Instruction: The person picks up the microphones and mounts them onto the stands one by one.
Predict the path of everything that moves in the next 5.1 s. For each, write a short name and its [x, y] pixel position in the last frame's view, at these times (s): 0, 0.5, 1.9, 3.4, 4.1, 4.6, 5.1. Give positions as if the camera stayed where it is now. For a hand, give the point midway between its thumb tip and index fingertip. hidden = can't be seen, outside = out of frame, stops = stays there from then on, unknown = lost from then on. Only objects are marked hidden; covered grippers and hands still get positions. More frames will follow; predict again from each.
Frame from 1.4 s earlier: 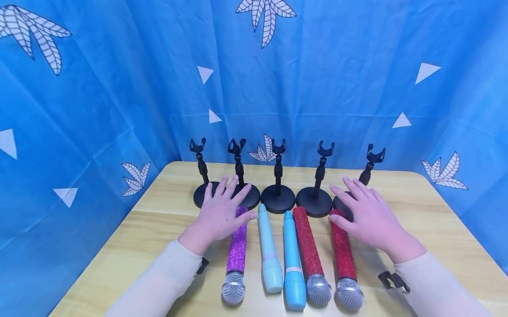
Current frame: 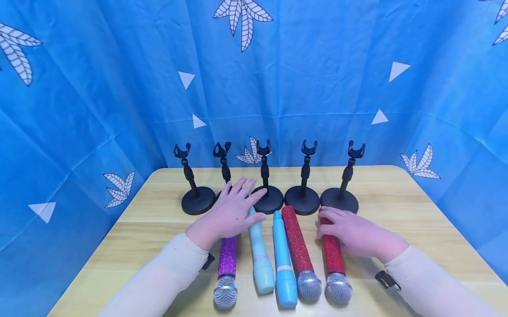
red glitter microphone: [333, 256] [339, 240] [391, 183] [382, 158] [368, 150] [360, 155] [355, 156]
black microphone stand: [347, 178] [347, 178] [347, 178] [340, 207] stops
left hand: [264, 203] [291, 204] [348, 165] [348, 200] stops
right hand: [326, 242] [335, 237] [378, 190] [361, 165] [348, 157] [338, 167] [332, 171]

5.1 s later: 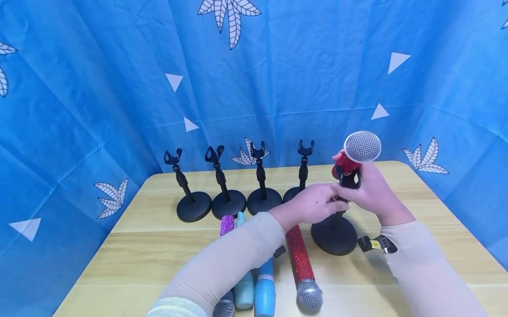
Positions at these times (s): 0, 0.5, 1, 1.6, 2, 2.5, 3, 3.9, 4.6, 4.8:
red glitter microphone: [355, 156] [356, 171] [354, 181] stops
right hand: [331, 173] [334, 173] [335, 172] [333, 175] [332, 175] [333, 174] [339, 180] [350, 220] [341, 238] [341, 238]

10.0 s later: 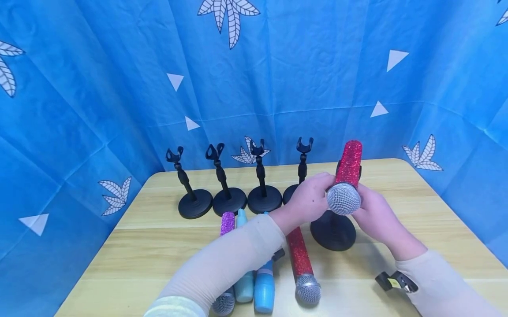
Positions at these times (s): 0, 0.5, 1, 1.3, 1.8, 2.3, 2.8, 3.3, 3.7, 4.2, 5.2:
red glitter microphone: [348, 177] [351, 175] [353, 162] stops
left hand: [337, 192] [339, 187] [342, 177] stops

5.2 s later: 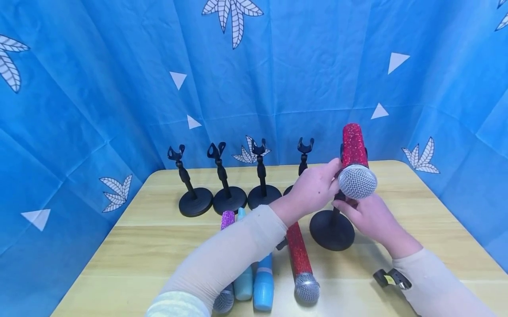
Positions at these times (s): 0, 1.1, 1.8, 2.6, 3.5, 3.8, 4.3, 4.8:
red glitter microphone: [356, 161] [354, 161] [354, 161] [365, 149] [373, 134] stops
black microphone stand: [338, 205] [339, 205] [338, 205] [347, 190] [354, 176] stops
left hand: [343, 176] [343, 179] [324, 239] [331, 236] [339, 217] [332, 214] [296, 213] [260, 207]
right hand: [334, 194] [336, 209] [336, 240] [343, 230] [349, 213] [348, 213] [332, 218] [299, 233]

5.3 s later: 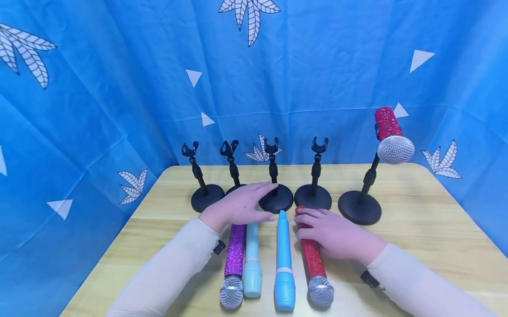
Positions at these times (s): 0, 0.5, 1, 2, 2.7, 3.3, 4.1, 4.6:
red glitter microphone: [313, 258] [338, 241] [352, 204] [342, 179] [330, 160] [310, 136] [312, 146] [304, 152]
black microphone stand: [315, 176] [315, 176] [316, 175] [311, 193] [299, 204] stops
left hand: [273, 200] [294, 187] [316, 168] [312, 186] [301, 197] stops
right hand: [303, 242] [323, 237] [348, 210] [333, 186] [321, 166] [300, 141] [298, 150] [293, 149]

